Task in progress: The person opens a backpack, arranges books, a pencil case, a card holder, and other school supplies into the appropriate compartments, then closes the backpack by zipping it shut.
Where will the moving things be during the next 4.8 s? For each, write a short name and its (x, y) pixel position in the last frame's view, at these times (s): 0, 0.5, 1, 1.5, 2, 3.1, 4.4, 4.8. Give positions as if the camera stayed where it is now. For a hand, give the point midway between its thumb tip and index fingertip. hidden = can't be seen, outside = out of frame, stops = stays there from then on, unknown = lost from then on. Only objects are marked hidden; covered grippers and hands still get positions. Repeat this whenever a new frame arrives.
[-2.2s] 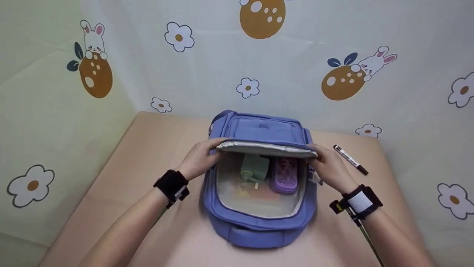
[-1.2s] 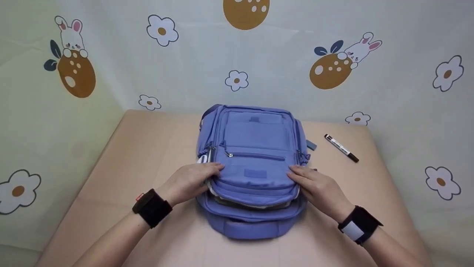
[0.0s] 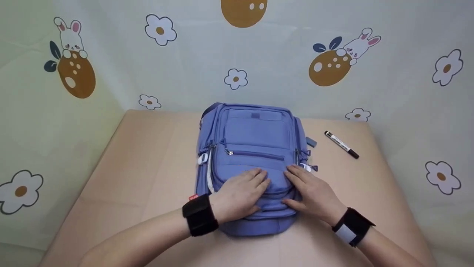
left hand: (262, 194) (269, 193) (279, 198) (284, 208) (284, 207) (283, 208) (273, 208) (265, 208)
right hand: (282, 188) (301, 158) (295, 151) (296, 152) (298, 152) (298, 169) (300, 185) (301, 187)

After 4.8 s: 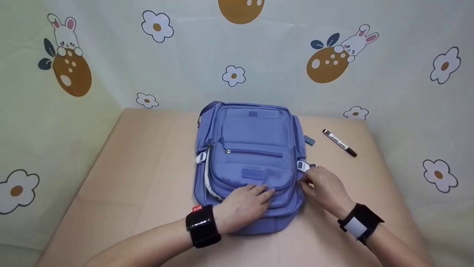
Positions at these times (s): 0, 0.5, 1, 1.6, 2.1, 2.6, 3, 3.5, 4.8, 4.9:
left hand: (263, 206) (260, 207) (259, 205) (259, 205) (250, 197) (248, 192) (263, 202) (265, 198) (224, 199) (223, 199)
right hand: (299, 185) (299, 190) (298, 192) (296, 202) (300, 195) (296, 203) (295, 203) (292, 205) (287, 218) (283, 219)

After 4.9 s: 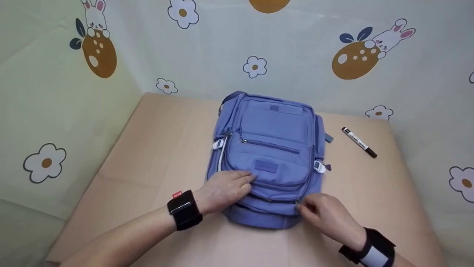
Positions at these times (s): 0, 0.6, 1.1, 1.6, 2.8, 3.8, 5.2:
left hand: (239, 188) (242, 188) (232, 186) (225, 182) (226, 182) (243, 203) (219, 185)
right hand: (298, 213) (268, 209) (269, 209) (265, 209) (279, 200) (277, 197) (273, 198)

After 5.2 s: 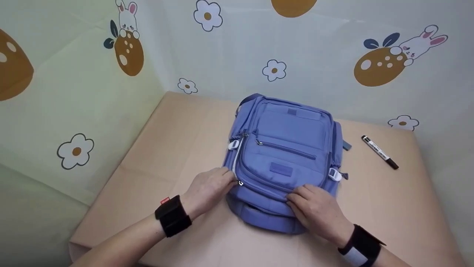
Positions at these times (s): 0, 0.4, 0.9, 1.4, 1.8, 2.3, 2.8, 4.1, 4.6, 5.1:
left hand: (232, 184) (234, 187) (234, 187) (227, 176) (227, 174) (226, 174) (226, 172) (228, 155) (230, 147) (235, 134)
right hand: (285, 202) (267, 199) (260, 196) (262, 198) (262, 198) (247, 189) (241, 180) (235, 183) (237, 184) (238, 185)

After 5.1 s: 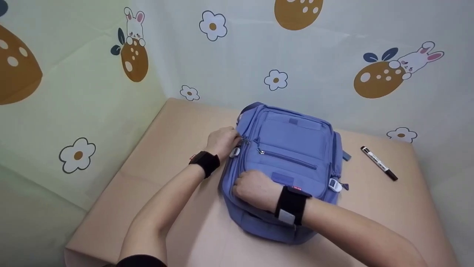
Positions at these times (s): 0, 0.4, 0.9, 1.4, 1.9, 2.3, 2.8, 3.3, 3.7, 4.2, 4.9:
left hand: (237, 142) (238, 142) (243, 141) (243, 143) (242, 144) (244, 144) (239, 154) (237, 162) (237, 162) (236, 165) (239, 180)
right hand: (239, 193) (239, 194) (255, 191) (270, 189) (271, 189) (271, 190) (270, 190) (276, 189) (299, 199) (302, 202) (303, 202)

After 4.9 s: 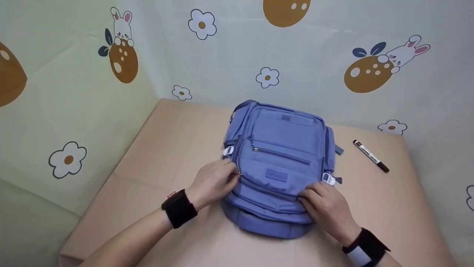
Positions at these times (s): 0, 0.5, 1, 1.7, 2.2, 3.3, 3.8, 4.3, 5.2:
left hand: (234, 178) (233, 178) (239, 186) (256, 183) (261, 187) (252, 177) (251, 178) (250, 179) (285, 187)
right hand: (298, 198) (317, 193) (312, 191) (309, 182) (310, 182) (309, 185) (285, 197) (305, 198) (313, 190)

